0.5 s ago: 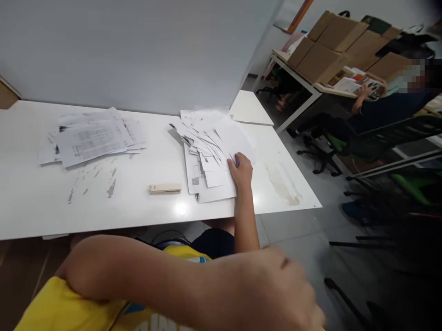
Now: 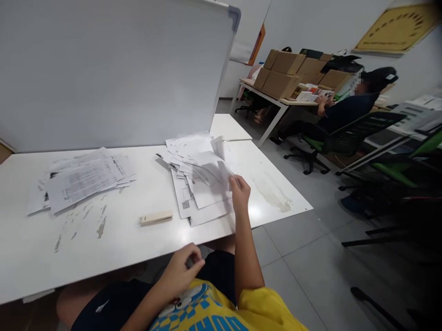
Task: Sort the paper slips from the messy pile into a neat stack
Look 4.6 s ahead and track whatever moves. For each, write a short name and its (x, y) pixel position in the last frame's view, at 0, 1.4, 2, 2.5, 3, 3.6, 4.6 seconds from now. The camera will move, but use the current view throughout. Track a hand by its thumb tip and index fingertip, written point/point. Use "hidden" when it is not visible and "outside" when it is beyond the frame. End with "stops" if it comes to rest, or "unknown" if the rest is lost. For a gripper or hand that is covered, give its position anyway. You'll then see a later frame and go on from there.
printed paper form: (222, 164) (185, 225) (203, 226) (202, 227) (199, 225) (211, 220) (79, 175)
cream stapler: (156, 218) (156, 218) (156, 218) (158, 217) (159, 217) (160, 218) (164, 213)
left hand: (203, 260)/(200, 261) (164, 234)/(151, 217) (176, 236)/(167, 214) (162, 234)/(167, 214) (161, 232)/(170, 216) (167, 237)/(166, 218) (68, 173)/(34, 170)
right hand: (231, 177)/(228, 179) (223, 219)/(216, 205) (227, 224)/(225, 215) (224, 222)/(221, 213) (222, 221)/(218, 211) (236, 213)/(232, 205) (223, 211)/(220, 204)

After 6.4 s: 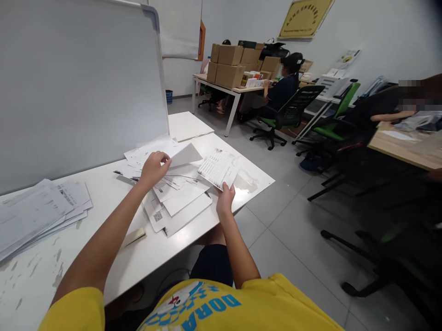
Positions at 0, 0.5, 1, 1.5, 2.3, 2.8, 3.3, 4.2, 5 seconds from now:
stamped paper slip: (220, 168) (217, 160) (210, 146) (205, 174) hidden hidden hidden hidden hidden
paper slip with small table: (184, 157) (203, 177) (177, 145) (177, 179) (175, 219) (166, 235) (162, 241) (180, 238) (181, 241)
left hand: (169, 160)/(170, 163) (195, 184)/(190, 182) (159, 153)/(156, 156) (163, 170)/(160, 173) (166, 203)/(168, 191) (130, 246)/(135, 224) (138, 247)/(127, 234) (135, 257)/(146, 235) (133, 258)/(145, 235)
right hand: (224, 182)/(228, 174) (215, 182)/(215, 175) (216, 161)/(213, 157) (202, 194)/(199, 185) (199, 206)/(197, 190) (199, 220)/(198, 217) (198, 224)/(198, 215) (207, 223)/(202, 214) (207, 226)/(203, 217)

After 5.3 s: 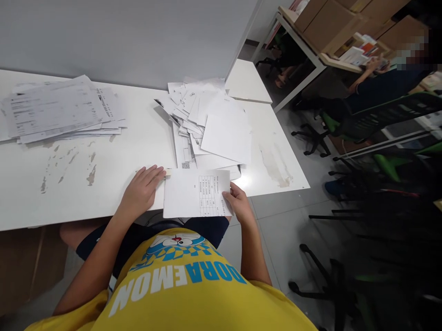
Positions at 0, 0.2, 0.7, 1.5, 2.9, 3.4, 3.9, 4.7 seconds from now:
paper slip with small table: (198, 193) (198, 193) (196, 193) (175, 182) (62, 115) (74, 116) stops
printed statement slip: hidden hidden (225, 131) (225, 131) (228, 103) (251, 143) (248, 167) (245, 176)
left hand: (153, 185)/(168, 172) (153, 184)/(168, 173) (155, 186)/(171, 175) (101, 190)/(123, 164) (86, 135)/(89, 132) (223, 181)/(222, 157) (241, 190)/(244, 166) (223, 164)/(220, 146)
right hand: (223, 191)/(219, 181) (222, 191)/(219, 182) (221, 191)/(218, 185) (215, 180)/(211, 167) (231, 117)/(226, 131) (284, 156)/(272, 134) (273, 180)/(264, 166) (244, 198)/(248, 193)

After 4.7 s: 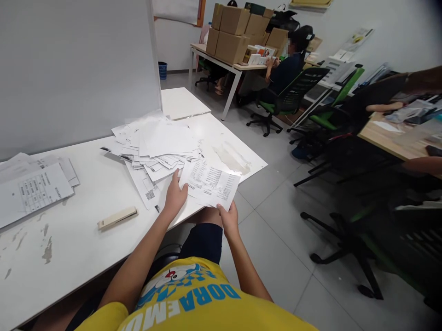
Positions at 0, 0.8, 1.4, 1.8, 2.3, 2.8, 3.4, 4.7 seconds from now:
printed statement slip: (209, 184) (210, 189) (206, 189) (174, 208) (171, 206) (172, 211) (177, 214) (175, 212)
left hand: (186, 183)/(178, 168) (185, 186)/(182, 174) (181, 189)/(180, 183) (145, 219)/(141, 219) (139, 230)/(139, 226) (143, 228)/(146, 214) (149, 233)/(144, 219) (141, 227)/(135, 209)
right hand: (218, 203)/(222, 197) (222, 208)/(220, 201) (220, 205)/(219, 198) (193, 199)/(196, 190) (192, 201)/(193, 197) (193, 206)/(194, 194) (197, 208)/(201, 192) (196, 205)/(200, 185)

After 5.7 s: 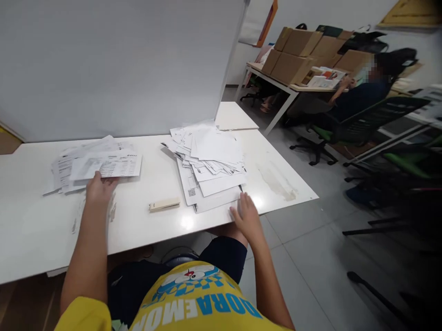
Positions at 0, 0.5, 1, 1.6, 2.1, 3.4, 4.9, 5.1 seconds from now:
printed statement slip: (106, 166) (97, 170) (100, 167) (108, 164) stops
printed statement slip: hidden hidden (213, 160) (228, 191) (226, 202) (232, 192) (218, 215) (211, 217)
left hand: (97, 166)/(105, 166) (134, 180)/(103, 176) (131, 178)/(119, 168) (146, 244)/(128, 219) (149, 238)/(144, 212) (210, 194)/(202, 177) (188, 219)/(184, 208) (186, 222)/(180, 210)
right hand: (234, 207)/(241, 191) (218, 174)/(219, 164) (202, 156)/(198, 152) (261, 189)/(259, 184) (260, 205)/(259, 208) (256, 198)/(263, 195) (241, 214)/(241, 202) (236, 214)/(236, 202)

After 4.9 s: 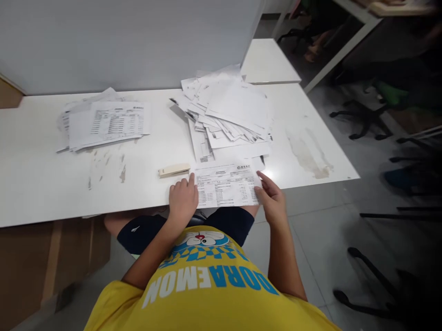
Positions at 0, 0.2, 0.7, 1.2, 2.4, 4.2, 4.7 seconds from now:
printed statement slip: (225, 185) (218, 186) (216, 184) (213, 183) (189, 173) (101, 129) (101, 129)
left hand: (193, 186)/(190, 175) (191, 189)/(185, 177) (188, 191)/(185, 180) (177, 180)/(182, 169) (160, 173)/(164, 163) (71, 172)/(72, 168) (68, 168)/(71, 166)
right hand: (252, 186)/(254, 172) (246, 185)/(248, 172) (243, 182)/(244, 170) (242, 182)/(243, 170) (223, 168)/(225, 153) (216, 118)/(220, 109) (238, 108)/(229, 114)

